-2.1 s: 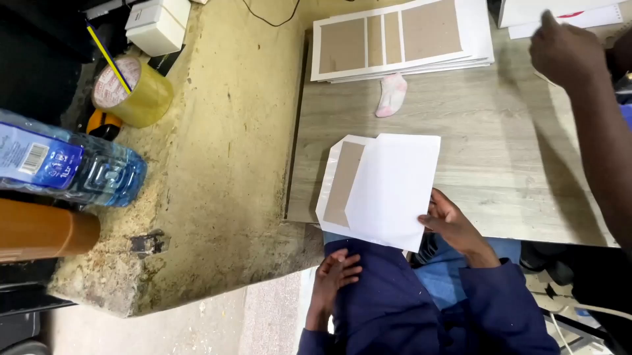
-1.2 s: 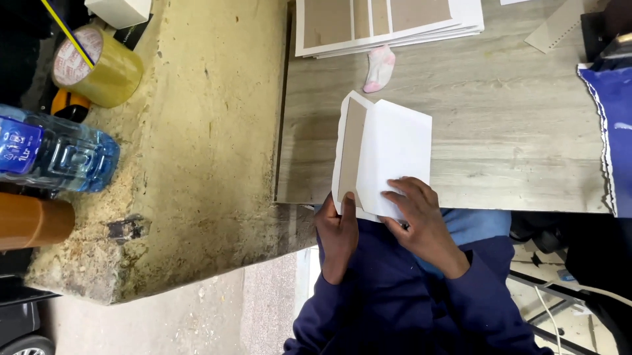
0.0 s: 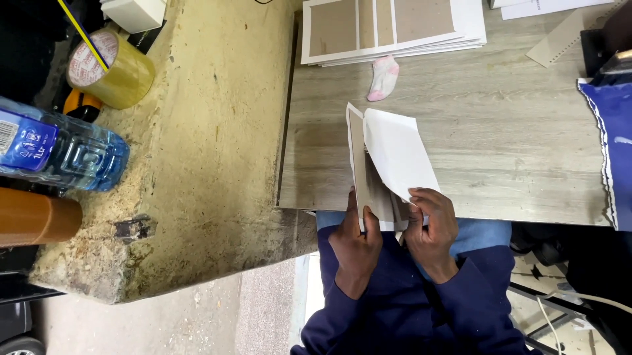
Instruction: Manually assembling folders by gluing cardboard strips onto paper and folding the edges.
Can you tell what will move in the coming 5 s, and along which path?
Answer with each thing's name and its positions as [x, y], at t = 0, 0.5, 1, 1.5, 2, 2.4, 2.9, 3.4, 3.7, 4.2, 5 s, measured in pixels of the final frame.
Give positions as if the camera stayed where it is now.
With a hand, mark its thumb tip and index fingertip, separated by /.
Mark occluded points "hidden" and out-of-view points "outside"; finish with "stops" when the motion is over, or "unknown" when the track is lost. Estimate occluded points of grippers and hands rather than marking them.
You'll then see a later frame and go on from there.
white paper folder cover with cardboard panels: [390, 170] [390, 170] [397, 175] [395, 170] [394, 166] [402, 161] stops
left hand: [364, 210]/[353, 187] [356, 211]/[344, 193] [324, 225]/[316, 198] [308, 162]/[310, 154] [313, 123]/[317, 117] [323, 128]/[314, 112] [326, 128]/[326, 119] [379, 122]/[374, 115] [390, 121]/[388, 119] [386, 137]/[388, 128] [389, 135]/[396, 115]
right hand: [409, 198]/[410, 199] [430, 198]/[431, 197] [505, 198]/[516, 173] [497, 146]/[485, 148] [466, 118]/[461, 116] [473, 115]/[473, 119] [448, 115]/[445, 104] [405, 132]/[408, 114] [404, 131]/[410, 119] [404, 135]/[409, 132] [400, 134]/[394, 126]

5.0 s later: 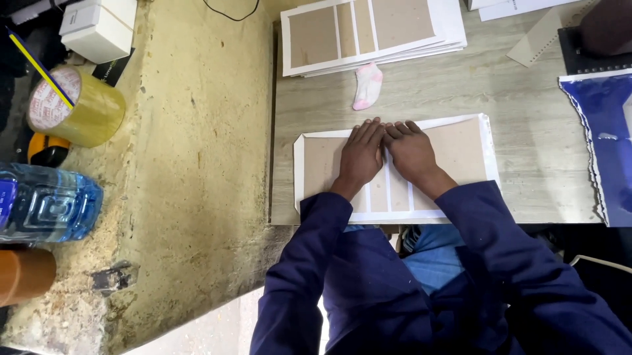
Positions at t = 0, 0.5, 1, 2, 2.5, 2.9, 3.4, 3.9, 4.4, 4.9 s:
small pink and white sock: [367, 86] [367, 86] [367, 86] [367, 86] [367, 86] [367, 86] [379, 98] [439, 98] [394, 115] [396, 111]
left hand: [377, 145]/[383, 125] [379, 147]/[384, 138] [351, 143]/[350, 126] [338, 146]/[341, 128] [337, 145]/[341, 139] [337, 146]/[340, 139] [337, 144]/[340, 131] stops
right hand: [389, 143]/[382, 135] [390, 142]/[405, 120] [389, 139]/[406, 131] [408, 136]/[426, 111] [415, 139]/[430, 129] [414, 137]/[440, 130] [367, 115]/[368, 110] [432, 110]/[441, 104] [391, 118]/[401, 109] [387, 122]/[397, 117]

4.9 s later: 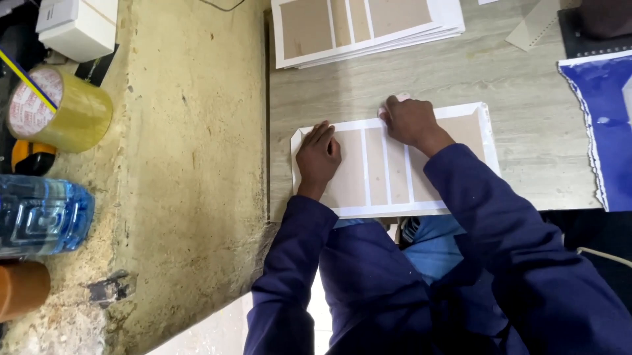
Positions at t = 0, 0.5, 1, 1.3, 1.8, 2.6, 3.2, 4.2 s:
white paper folder cover with cardboard panels: [394, 163] [392, 164] [389, 166] [393, 163] [387, 167] [393, 210] [411, 225] [397, 165]
small pink and white sock: [393, 104] [367, 109] [344, 115] [309, 124] [349, 79] [375, 71] stops
left hand: [331, 139]/[334, 128] [331, 140]/[333, 130] [331, 141]/[327, 129] [335, 144]/[331, 151] [359, 191]/[349, 205] [328, 225]/[323, 228] [369, 226]/[329, 201] [314, 149]/[309, 148]
right hand: [384, 114]/[393, 109] [459, 98]/[470, 99] [344, 118]/[351, 112] [305, 125]/[316, 123] [353, 103]/[352, 77] [380, 163]/[392, 156] [355, 201]/[361, 194] [470, 106]/[466, 104]

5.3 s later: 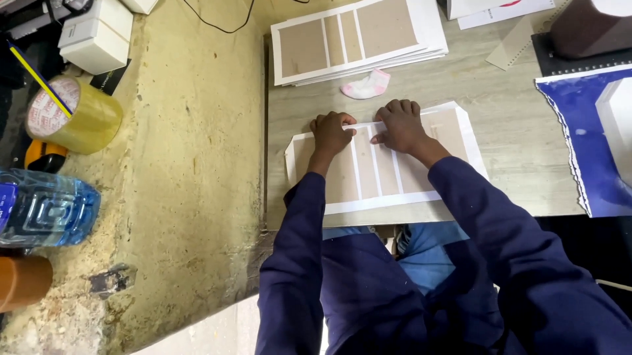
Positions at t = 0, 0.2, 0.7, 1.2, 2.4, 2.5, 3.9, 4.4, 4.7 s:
small pink and white sock: [366, 86] [366, 86] [366, 86] [366, 86] [366, 86] [366, 86] [366, 86] [366, 86] [357, 113]
left hand: [354, 130]/[353, 125] [353, 130]/[355, 129] [363, 140]/[364, 120] [371, 141]/[376, 133] [358, 143]/[361, 129] [355, 143]/[345, 126] [329, 147]/[326, 141] [331, 151]/[327, 132] [329, 149]/[329, 136]
right hand: [373, 138]/[379, 121] [375, 137]/[380, 123] [372, 140]/[379, 134] [378, 136]/[377, 128] [376, 137]/[395, 128] [377, 137]/[395, 133] [400, 132]/[424, 116] [383, 104]/[383, 97] [353, 132]/[349, 130]

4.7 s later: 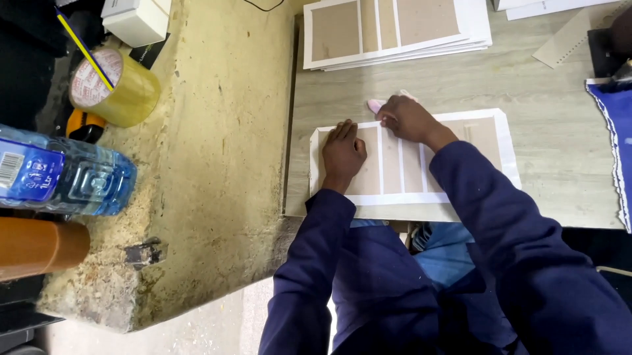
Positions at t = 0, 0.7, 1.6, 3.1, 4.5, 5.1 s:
white paper folder cover with cardboard panels: [410, 159] [411, 168] [409, 168] [408, 169] [387, 197] [405, 197]
small pink and white sock: [387, 103] [400, 129] [380, 123] [369, 125] [350, 85] [350, 85]
left hand: [355, 139]/[356, 125] [355, 140]/[357, 128] [354, 139]/[356, 130] [356, 138]/[356, 129] [338, 163]/[336, 147] [333, 132]/[342, 121]
right hand: [382, 123]/[378, 120] [406, 133]/[409, 129] [385, 129]/[388, 124] [375, 130]/[375, 125] [425, 175]/[424, 177] [457, 106]/[447, 99]

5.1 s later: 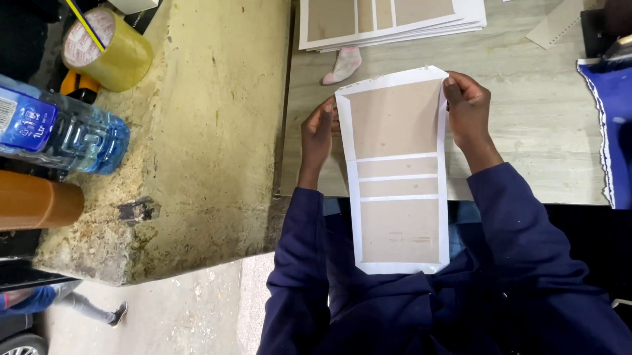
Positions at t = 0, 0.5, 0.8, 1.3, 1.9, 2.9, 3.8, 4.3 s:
left hand: [327, 107]/[335, 97] [337, 110]/[338, 103] [336, 111]/[338, 105] [337, 113]/[335, 102] [333, 108]/[334, 105] [343, 107]/[344, 104] [352, 121]/[352, 104] [350, 124]/[353, 112]
right hand: [449, 82]/[439, 75] [443, 89]/[445, 86] [447, 93]/[441, 96] [442, 90]/[440, 96] [440, 87]/[434, 91] [411, 103]/[410, 92] [358, 121]/[359, 122] [363, 123]/[384, 104]

